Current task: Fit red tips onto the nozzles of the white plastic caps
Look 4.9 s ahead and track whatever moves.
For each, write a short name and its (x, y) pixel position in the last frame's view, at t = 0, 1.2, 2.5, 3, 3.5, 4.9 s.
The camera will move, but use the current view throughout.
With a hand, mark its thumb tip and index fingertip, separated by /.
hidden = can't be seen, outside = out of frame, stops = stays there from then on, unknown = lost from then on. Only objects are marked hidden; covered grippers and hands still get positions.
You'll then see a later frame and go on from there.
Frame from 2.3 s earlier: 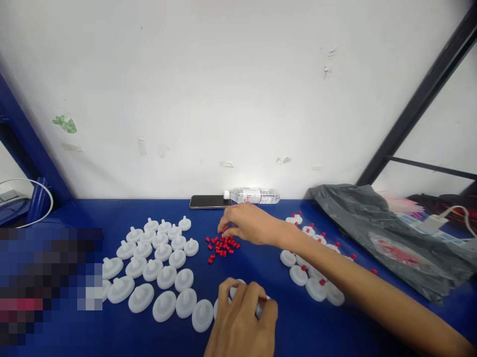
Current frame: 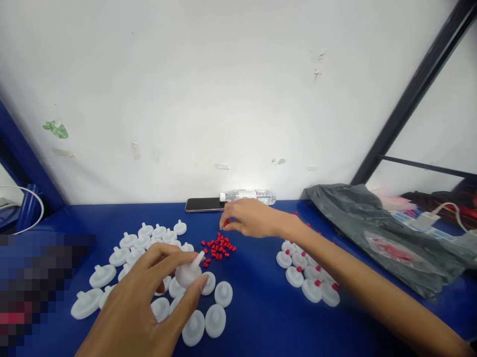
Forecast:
white plastic nozzle cap: (189, 273) (234, 231) hidden (231, 237) (235, 236) hidden
white plastic nozzle cap: hidden hidden (217, 253) hidden hidden (215, 286)
left hand: (204, 272)/(196, 257) (205, 267)/(194, 224) (226, 283)/(210, 234) unknown
right hand: (227, 227)/(224, 231) (231, 224)/(243, 229) (222, 238)/(248, 248) (216, 222)/(251, 240) (229, 230)/(235, 226) (207, 280)/(238, 289)

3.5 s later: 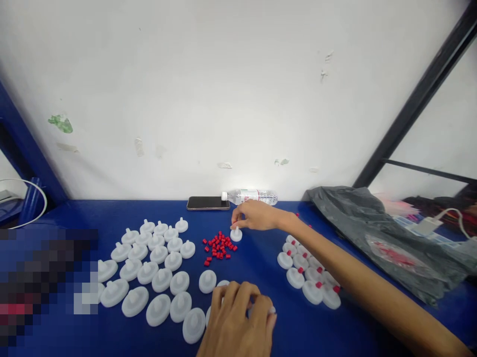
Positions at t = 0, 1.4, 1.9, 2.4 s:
right hand: (230, 229)/(236, 226) (212, 278)/(241, 288) (242, 212)/(244, 216) (243, 202)/(245, 209)

